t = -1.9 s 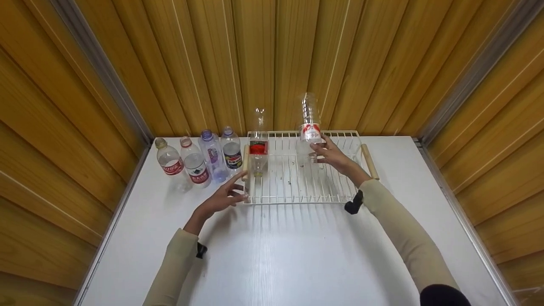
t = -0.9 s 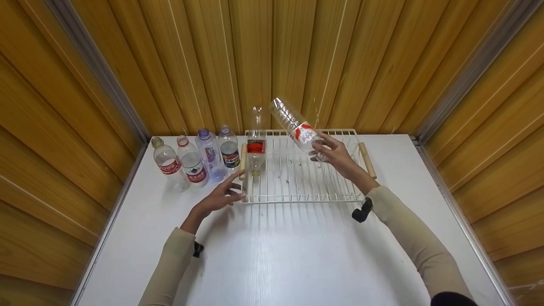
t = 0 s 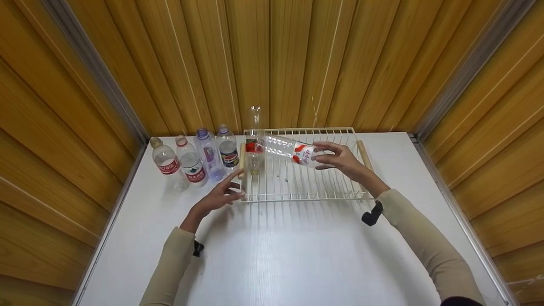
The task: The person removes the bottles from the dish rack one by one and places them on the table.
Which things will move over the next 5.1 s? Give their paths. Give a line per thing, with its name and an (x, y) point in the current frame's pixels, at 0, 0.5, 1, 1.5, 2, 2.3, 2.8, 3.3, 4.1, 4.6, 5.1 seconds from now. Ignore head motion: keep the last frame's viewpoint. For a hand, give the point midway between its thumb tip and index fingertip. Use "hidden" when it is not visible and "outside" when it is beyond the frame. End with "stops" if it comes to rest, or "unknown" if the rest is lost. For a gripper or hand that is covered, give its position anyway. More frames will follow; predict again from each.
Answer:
clear bottle with white and red label: (292, 150) (292, 158) (296, 162) (295, 170) (291, 182) (289, 185) (289, 186) (283, 186) (247, 167) (221, 170) (202, 178)
left hand: (248, 184) (248, 185) (243, 179) (252, 173) (271, 189) (275, 193) (277, 196) (269, 195) (237, 183) (224, 191) (213, 193)
right hand: (320, 155) (322, 158) (326, 161) (324, 167) (319, 176) (317, 179) (318, 180) (334, 172) (374, 163) stops

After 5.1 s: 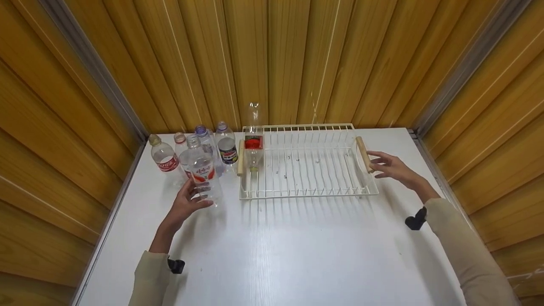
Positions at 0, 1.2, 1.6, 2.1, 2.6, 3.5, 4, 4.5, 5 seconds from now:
clear bottle with white and red label: (201, 175) (148, 186) (148, 181) (148, 175) stops
left hand: (212, 190) (160, 198) (157, 194) (156, 188) (156, 187) (149, 196) (160, 207) (190, 204) (224, 188)

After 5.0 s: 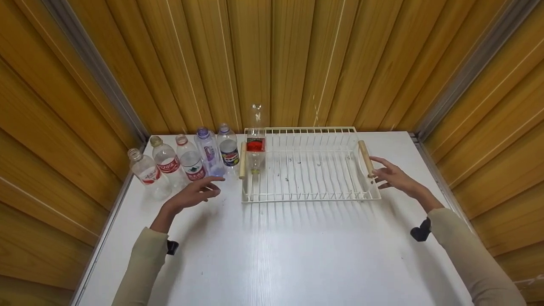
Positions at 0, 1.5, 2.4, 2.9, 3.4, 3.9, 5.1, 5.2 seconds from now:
clear bottle with red label and yellow neck ring: (256, 140) (256, 140) (256, 140) (256, 140) (256, 140) (256, 140) (268, 135) (272, 134)
left hand: (226, 190) (250, 189) stops
right hand: (377, 167) (376, 167) (340, 146) (303, 154) (281, 157) (264, 155) (272, 149) (277, 149)

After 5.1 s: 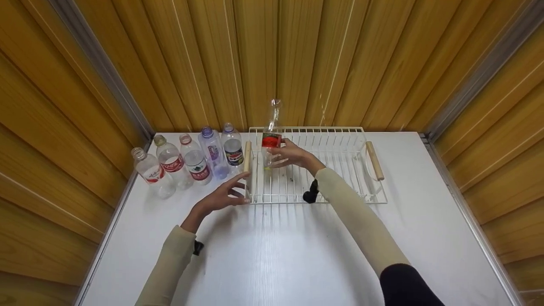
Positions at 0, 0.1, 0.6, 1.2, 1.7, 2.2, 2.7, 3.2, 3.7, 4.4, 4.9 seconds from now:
clear bottle with red label and yellow neck ring: (273, 134) (278, 134) (304, 131) (309, 129) (300, 134) (294, 142) (294, 155) (299, 160) (301, 167) (296, 176) (296, 178)
left hand: (253, 190) (253, 190) (254, 190) (253, 189) (253, 189) (253, 189) (253, 189) (253, 189) (260, 175) (278, 185) (278, 186)
right hand: (277, 149) (282, 149) (310, 146) (321, 144) (319, 144) (321, 147) (321, 152) (326, 157) (328, 161) (322, 171) (324, 173)

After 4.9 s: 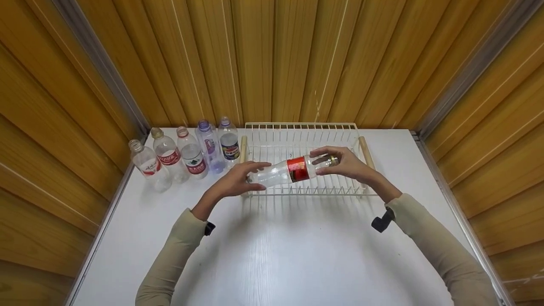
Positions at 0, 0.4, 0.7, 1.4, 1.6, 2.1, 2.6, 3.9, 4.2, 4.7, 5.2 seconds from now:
clear bottle with red label and yellow neck ring: (291, 171) (289, 169) (283, 165) (261, 140) (257, 139) (242, 137) (234, 138) (184, 164) (165, 179) (146, 193) (132, 190)
left hand: (273, 179) (272, 178) (266, 174) (250, 160) (247, 159) (243, 160) (243, 162) (194, 180) (176, 192) (155, 205) (144, 201)
right hand: (318, 166) (323, 163) (342, 152) (371, 155) (374, 157) (374, 162) stops

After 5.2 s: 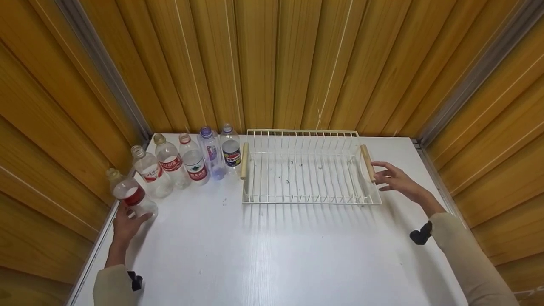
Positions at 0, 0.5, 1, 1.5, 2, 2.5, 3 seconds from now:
clear bottle with red label and yellow neck ring: (133, 196) (130, 188) (131, 183) stops
left hand: (145, 207) (142, 200) (143, 196) (145, 192) (138, 200) (127, 215) (143, 215)

